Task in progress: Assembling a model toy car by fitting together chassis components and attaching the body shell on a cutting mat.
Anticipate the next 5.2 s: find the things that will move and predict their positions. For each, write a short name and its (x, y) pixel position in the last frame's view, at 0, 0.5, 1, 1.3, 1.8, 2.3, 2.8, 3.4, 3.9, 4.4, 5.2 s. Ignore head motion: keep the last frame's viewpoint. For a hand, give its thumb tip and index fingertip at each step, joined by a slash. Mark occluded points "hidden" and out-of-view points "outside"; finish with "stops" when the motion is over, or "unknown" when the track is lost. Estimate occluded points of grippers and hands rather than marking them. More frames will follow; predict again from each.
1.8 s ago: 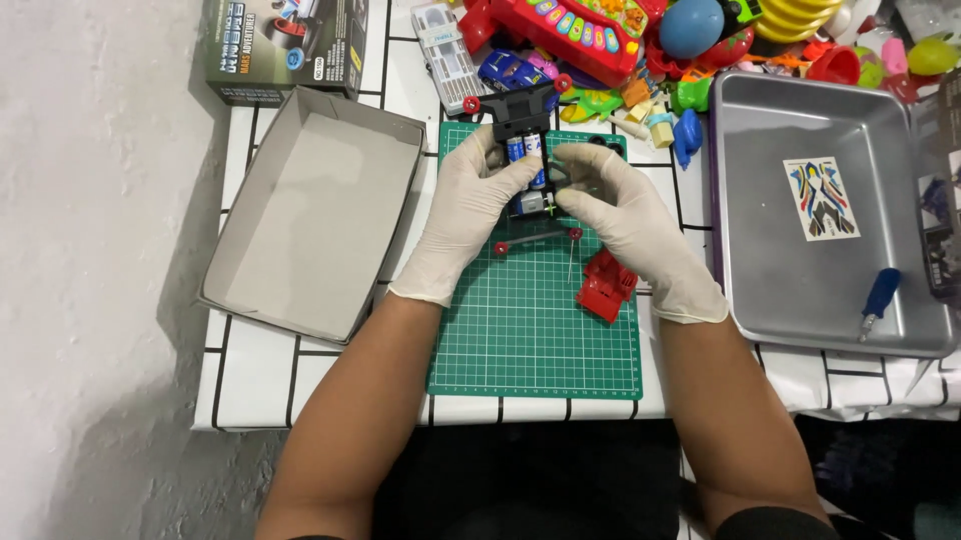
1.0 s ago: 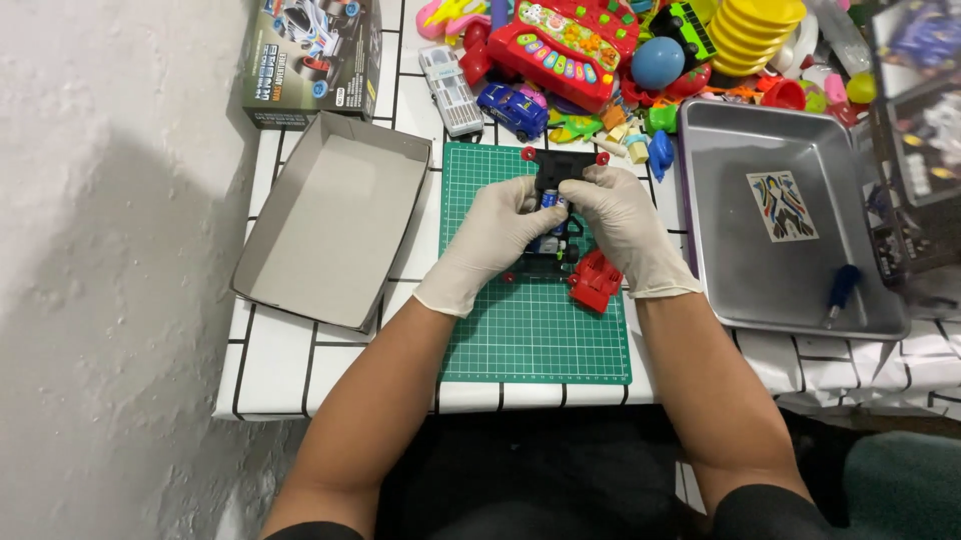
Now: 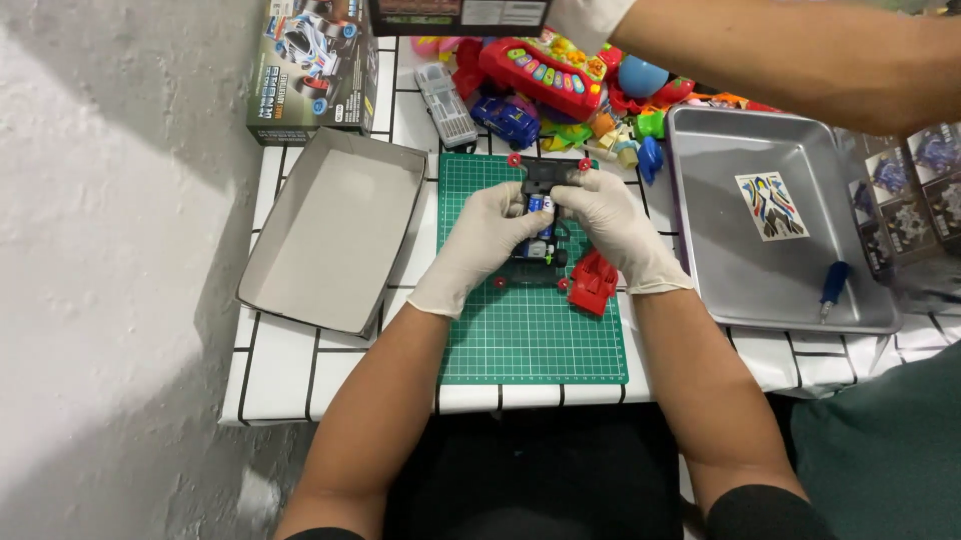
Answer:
black toy car chassis: (539, 222) (539, 222) (540, 217) (513, 192) (508, 183) (506, 176) (509, 175) (528, 188) stops
blue and white AA battery: (547, 212) (546, 212) (546, 209) (520, 183) (515, 176) (513, 169) (515, 171) (536, 181) stops
blue and white AA battery: (535, 208) (534, 209) (534, 205) (506, 181) (501, 174) (499, 169) (500, 171) (521, 181) stops
thin metal axle rod: hidden hidden hidden hidden hidden hidden (591, 150) (565, 169) (551, 181) (551, 164) (548, 164)
left hand: (557, 221)/(550, 206) (558, 219)/(549, 203) (560, 212)/(554, 194) (532, 186)/(521, 161) (524, 173)/(505, 142) (525, 169)/(511, 144) (530, 172)/(515, 146) (553, 190)/(538, 161) stops
right hand: (537, 195)/(537, 180) (535, 195)/(537, 182) (538, 188)/(540, 171) (599, 184)/(581, 161) (562, 234)/(576, 240) (552, 250)/(561, 255) (593, 177)/(590, 173) (575, 181)/(587, 184) (557, 188)/(564, 192) (557, 176)/(561, 181) (558, 176)/(562, 181)

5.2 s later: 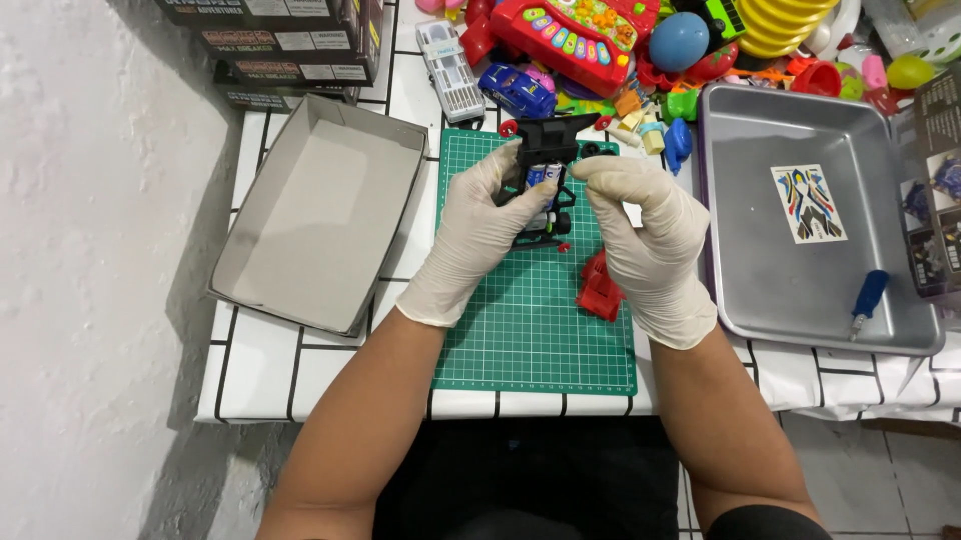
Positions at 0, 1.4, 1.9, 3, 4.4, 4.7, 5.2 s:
black toy car chassis: (542, 183) (554, 203) (533, 186) (529, 182) (519, 171) (513, 167) (509, 164)
blue and white AA battery: (551, 177) (564, 194) (541, 178) (537, 175) (527, 162) (521, 158) (517, 157)
blue and white AA battery: (536, 177) (550, 192) (526, 176) (522, 171) (511, 160) (504, 156) (498, 153)
thin metal axle rod: (571, 165) (585, 173) (623, 136) (558, 188) hidden hidden hidden
left hand: (571, 187)/(557, 150) (577, 205)/(573, 166) (562, 183)/(552, 147) (552, 173)/(539, 138) (534, 158)/(524, 125) (531, 153)/(515, 115) (529, 150)/(509, 113)
right hand: (579, 174)/(583, 181) (606, 155)/(606, 159) (653, 135)/(653, 136) (565, 190)/(559, 184) (554, 200)/(550, 167) (539, 202)/(543, 199) (544, 207)/(545, 199)

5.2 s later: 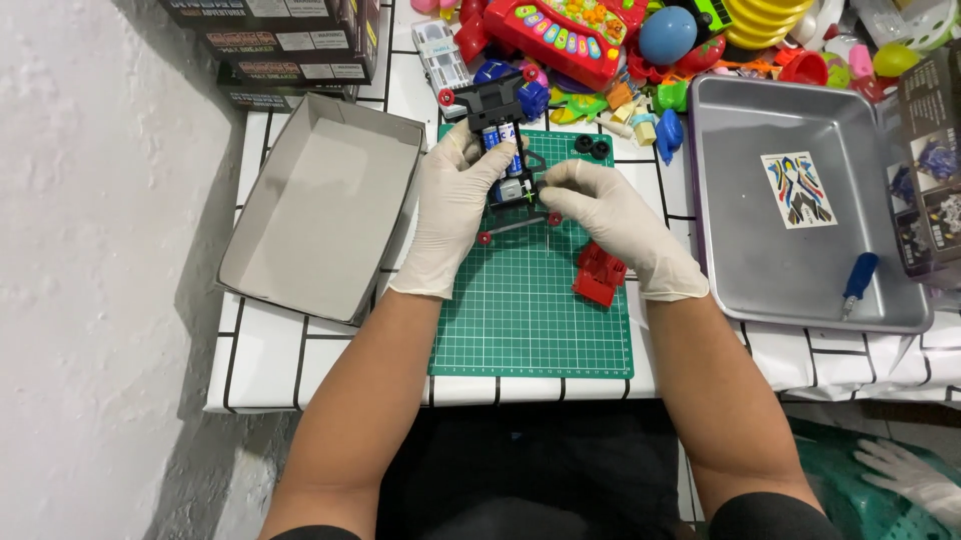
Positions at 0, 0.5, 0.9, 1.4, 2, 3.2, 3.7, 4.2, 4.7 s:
black toy car chassis: (503, 154) (502, 155) (503, 155) (505, 154) (503, 154) (521, 164) (522, 165) (535, 173) (505, 155)
blue and white AA battery: (510, 147) (510, 147) (510, 148) (512, 147) (511, 146) (528, 156) (530, 159) (542, 169) (513, 147)
blue and white AA battery: (493, 144) (494, 144) (494, 145) (496, 144) (494, 143) (512, 153) (513, 156) (526, 165) (496, 146)
left hand: (522, 140)/(502, 105) (524, 140)/(505, 106) (524, 138)/(505, 106) (527, 140)/(509, 104) (526, 140)/(505, 106) (535, 146)/(522, 122) (533, 153)/(525, 126) (554, 162)/(539, 127) (522, 139)/(503, 107)
right hand: (538, 195)/(539, 189) (549, 180)/(542, 189) (546, 185)/(544, 191) (532, 200)/(535, 186) (551, 179)/(545, 181) (498, 201)/(511, 201) (503, 205)/(516, 196) (552, 175)/(551, 146) (538, 203)/(538, 185)

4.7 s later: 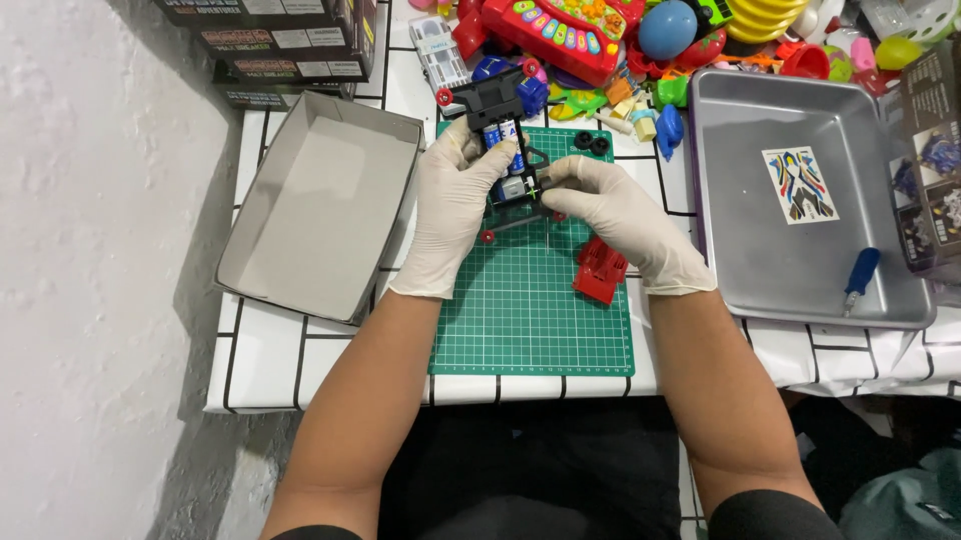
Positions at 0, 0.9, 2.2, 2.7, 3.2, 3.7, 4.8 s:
black toy car chassis: (503, 152) (487, 137) (489, 137) (486, 135) (484, 135) (484, 135) (523, 171)
blue and white AA battery: (510, 144) (492, 127) (491, 125) (489, 125) (487, 124) (487, 124) (532, 159)
blue and white AA battery: (494, 143) (474, 131) (480, 138) (478, 138) (475, 139) (476, 137) (517, 155)
left hand: (519, 135)/(501, 103) (493, 122)/(473, 100) (501, 118)/(460, 95) (495, 120)/(457, 100) (494, 118)/(455, 98) (495, 115)/(457, 95) (537, 155)/(522, 129)
right hand: (537, 200)/(536, 182) (524, 197)/(527, 150) (500, 198)/(521, 131) (498, 202)/(523, 134) (499, 207)/(519, 137) (492, 207)/(511, 128) (532, 178)/(544, 139)

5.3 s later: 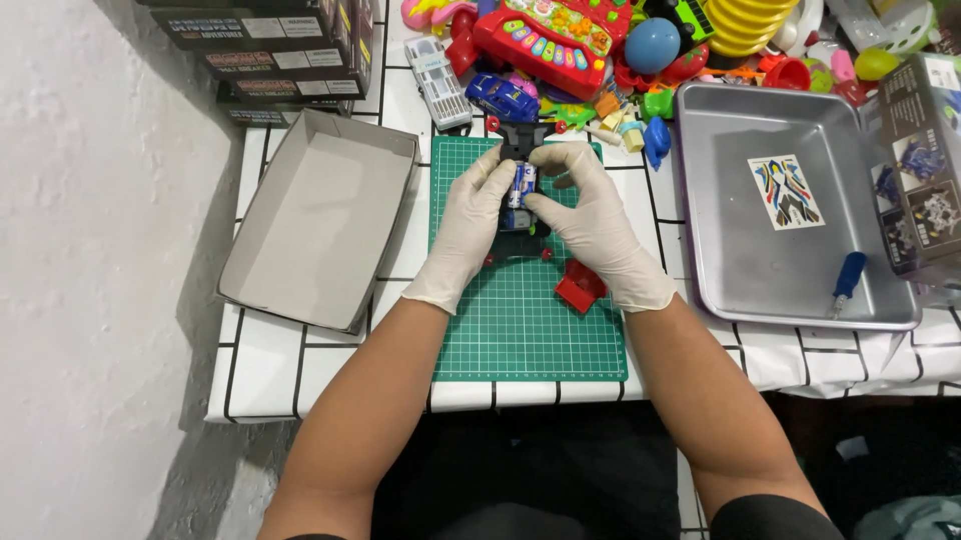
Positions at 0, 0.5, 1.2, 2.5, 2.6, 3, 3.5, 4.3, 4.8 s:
blue and white AA battery: (527, 183) (577, 177) (567, 189) hidden hidden (708, 281) stops
blue and white AA battery: (514, 186) (517, 180) (529, 179) hidden hidden (790, 246) stops
left hand: (516, 162)/(518, 141) (505, 159)/(514, 138) (517, 160)/(522, 133) (495, 153)/(517, 144) (498, 154)/(526, 146) (501, 156)/(510, 144) (518, 155)/(529, 156) (519, 163)/(526, 166) (520, 166)/(525, 171)
right hand: (521, 197)/(532, 158) (580, 171)/(562, 148) (510, 191)/(523, 184) (783, 247)/(799, 232) (762, 220)/(808, 202) (527, 146)/(535, 141) (530, 151)/(538, 144) (543, 167)/(540, 124) (544, 165)/(540, 132)

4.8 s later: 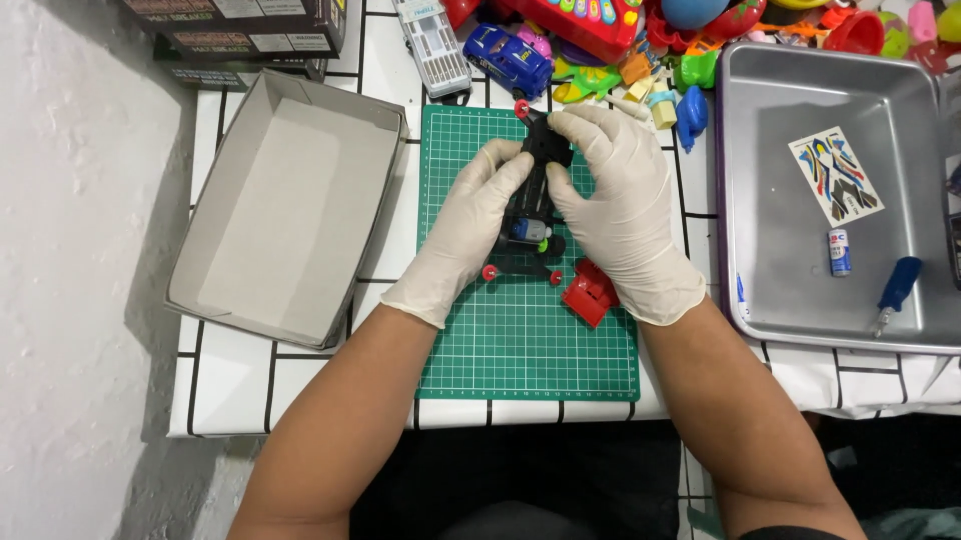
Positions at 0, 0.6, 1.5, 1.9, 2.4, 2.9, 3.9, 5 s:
black toy car chassis: (532, 198) (508, 218) (507, 237) stops
thin metal axle rod: hidden hidden (548, 225) (548, 225) (553, 221) (553, 208) (543, 182) (623, 120)
left hand: (528, 158)/(534, 163) (430, 109)/(453, 90) (467, 120)/(490, 116) (466, 121)/(488, 117) (465, 118)/(489, 118) (474, 118)/(495, 112) (495, 140)/(510, 152) (516, 202)/(537, 174)
right hand: (557, 158)/(555, 119) (520, 183)/(510, 145) (578, 185)/(569, 187) (561, 211)/(564, 215) (562, 212)/(569, 220) (563, 199)/(567, 203) (544, 183)/(546, 165) (624, 132)/(629, 120)

